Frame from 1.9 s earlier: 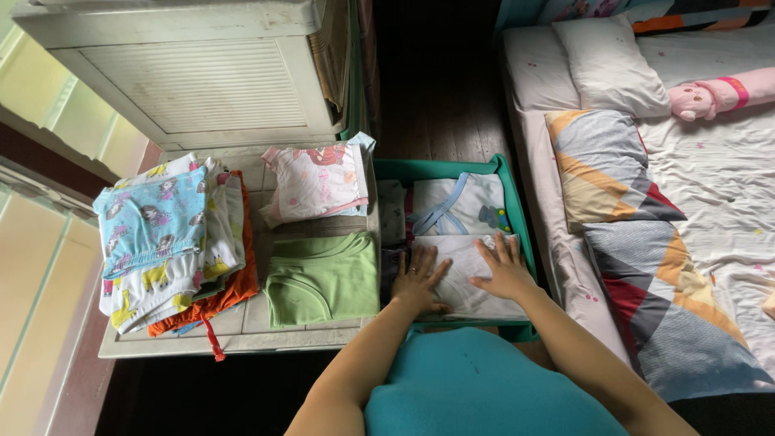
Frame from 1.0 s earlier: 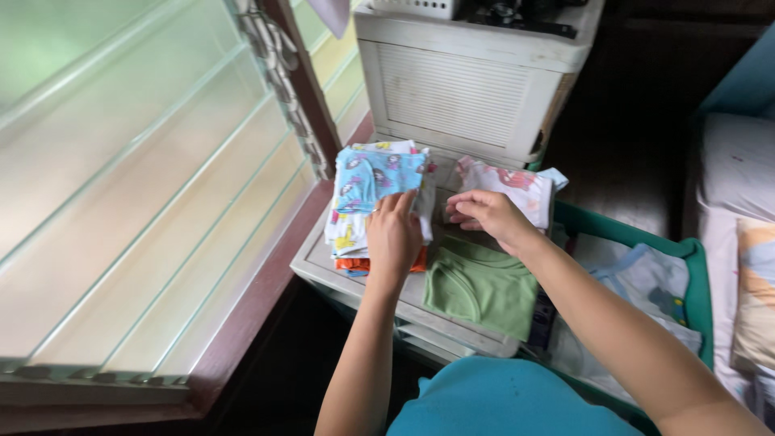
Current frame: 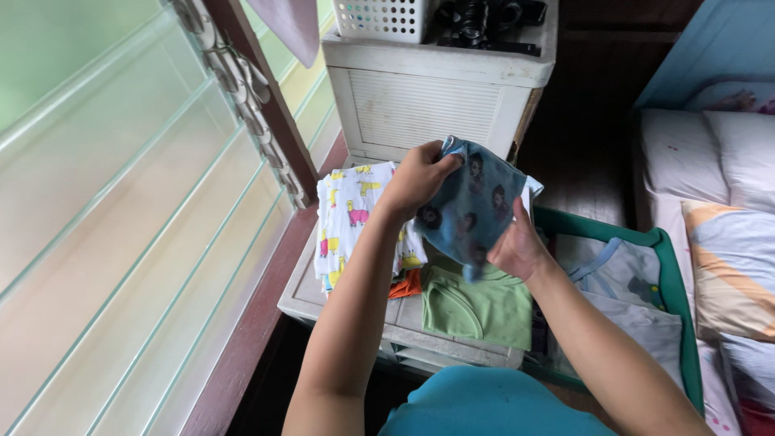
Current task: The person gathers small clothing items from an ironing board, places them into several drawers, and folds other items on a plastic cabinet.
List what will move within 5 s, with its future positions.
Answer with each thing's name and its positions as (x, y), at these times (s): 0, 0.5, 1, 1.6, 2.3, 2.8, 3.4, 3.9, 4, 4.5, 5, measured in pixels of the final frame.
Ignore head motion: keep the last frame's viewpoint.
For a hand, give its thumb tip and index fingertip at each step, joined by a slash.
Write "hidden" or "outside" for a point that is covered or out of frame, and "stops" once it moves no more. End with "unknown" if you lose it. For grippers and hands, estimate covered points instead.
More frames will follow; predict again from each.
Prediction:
blue cartoon-print shorts: (472, 203) (510, 175) (489, 210) (481, 203) (473, 203) stops
white llama-print garment: (351, 220) (351, 220) (351, 220) (351, 220) (361, 213) (350, 198) (355, 215) (368, 169) (388, 135) outside (516, 14)
left hand: (460, 156)/(453, 165) (475, 151)/(466, 139) (477, 211)/(464, 183) (487, 229)/(464, 206) (406, 275)/(387, 225) (357, 196)/(359, 196) (379, 262)/(377, 253) (397, 258)/(395, 223) (418, 236)/(415, 198) (543, 40)/outside (540, 83)/(549, 45)
right hand: (518, 201)/(480, 198) (539, 162)/(537, 151) (509, 211)/(525, 191) (494, 224)/(508, 194) (418, 240)/(423, 252) (433, 206)/(422, 213) (390, 186)/(386, 192) (386, 150)/(388, 131) (410, 117)/(410, 99) outside (543, 24)/(566, 19)

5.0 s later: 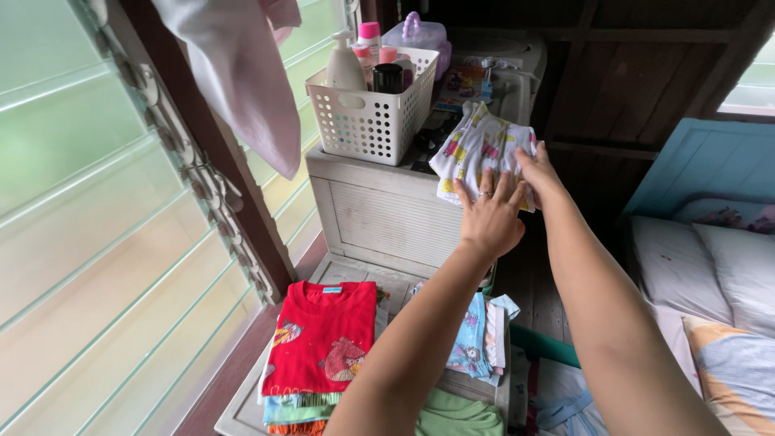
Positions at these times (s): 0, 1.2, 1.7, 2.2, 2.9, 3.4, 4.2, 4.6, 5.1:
white llama-print garment: (487, 151) (457, 198) stops
red printed shirt: (321, 337) (315, 320) (338, 306) (482, 119) (469, 145) (451, 175) stops
green-blue tie-dye garment: (300, 408) (300, 408) (300, 408) (300, 408) (300, 408) (288, 343) (295, 332) (287, 344) (300, 327)
left hand: (513, 214)/(520, 179) (332, 350)/(329, 325) (328, 364)/(311, 323) (404, 143)/(412, 112) (391, 203)/(395, 170) (346, 403)/(332, 335) (304, 346)/(308, 345) (335, 369)/(311, 347) (311, 344)/(299, 340)
right hand: (519, 153)/(541, 147) (359, 319)/(354, 325) (356, 285)/(351, 268) (518, 90)/(493, 84) (508, 153)/(530, 120) (369, 331)/(362, 329) (374, 338)/(371, 341) (354, 319)/(359, 317) (363, 322)/(363, 325)

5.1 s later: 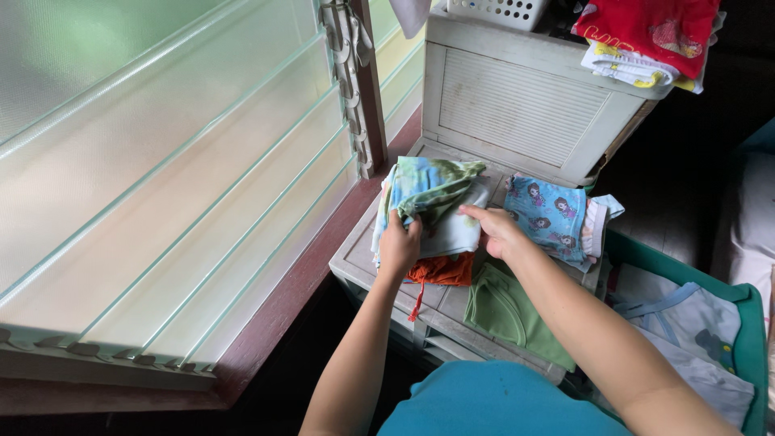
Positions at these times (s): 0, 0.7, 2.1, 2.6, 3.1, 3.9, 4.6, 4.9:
green-blue tie-dye garment: (430, 189) (372, 152) (469, 192) (484, 210) (509, 183) (501, 113) outside outside
pale blue printed garment: (458, 228) (453, 196) (676, 253) (762, 290) (714, 214) outside (701, 26) (701, 26)
left hand: (416, 218)/(403, 214) (360, 124)/(347, 97) (477, 151)/(473, 144) (487, 171)/(484, 165) (507, 138)/(511, 124) (514, 76)/(509, 67) outside (613, 67)/outside
right hand: (463, 208)/(460, 212) (478, 193)/(475, 180) (707, 253)/(696, 238) outside outside/(747, 180) (718, 15)/(758, 12) outside outside

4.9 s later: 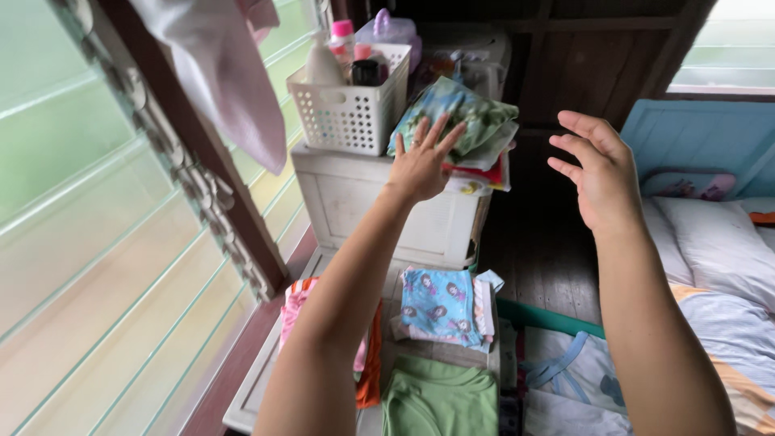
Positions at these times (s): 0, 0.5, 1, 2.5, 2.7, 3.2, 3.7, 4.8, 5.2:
pink shorts: (303, 315) (303, 315) (314, 308) (348, 306) stops
green shorts: hidden hidden (367, 339) (465, 340) (460, 385) (457, 397) (470, 403) (616, 366) (632, 377)
green plastic drawer: (559, 369) (559, 369) (559, 369) (559, 369) (559, 369) (559, 369) (559, 369) (606, 402) (622, 400)
left hand: (448, 171)/(463, 124) (342, 308)/(331, 276) (355, 327)/(338, 292) (371, 347)/(372, 309) (377, 343)/(368, 300) (432, 382)/(408, 349) (448, 392)/(427, 374) (598, 353)/(568, 326) (617, 368)/(583, 338)
right hand: (564, 138)/(560, 116) (393, 300)/(389, 299) (363, 289)/(363, 290) (471, 318)/(453, 299) (466, 350)/(451, 331) (478, 374)/(479, 334) (499, 406)/(522, 407) (663, 418)/(662, 411) (706, 425)/(705, 415)

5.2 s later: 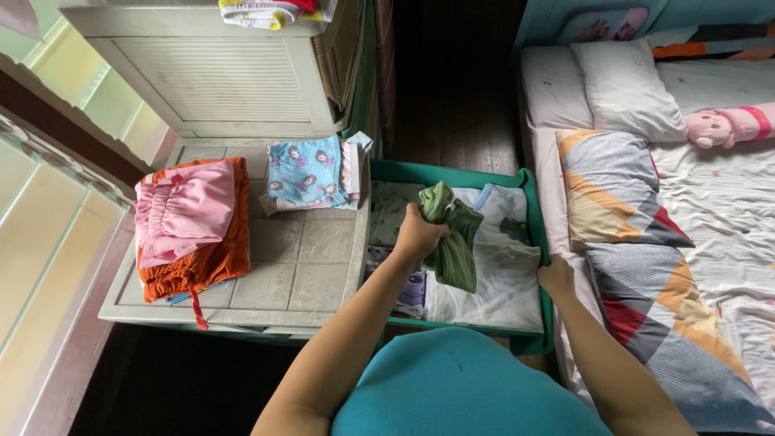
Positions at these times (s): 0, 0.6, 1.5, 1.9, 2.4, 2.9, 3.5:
green shorts: (452, 236) (451, 221) (418, 209) (411, 216) (399, 199) hidden hidden
green plastic drawer: (458, 257) (457, 255) (462, 258) (458, 263) (461, 247) (448, 242) (422, 239)
left hand: (447, 230)/(426, 208) (448, 216)/(429, 195) (395, 213)/(402, 176) (423, 227)/(401, 195) (441, 252)/(426, 219) (419, 264)/(407, 233) (176, 248)/(163, 233)
right hand: (542, 263)/(545, 255) (536, 273)/(539, 269) (537, 279)/(542, 276) (538, 280)/(543, 274) (530, 258)/(538, 253) (493, 237)/(508, 222) (256, 215)/(262, 218)

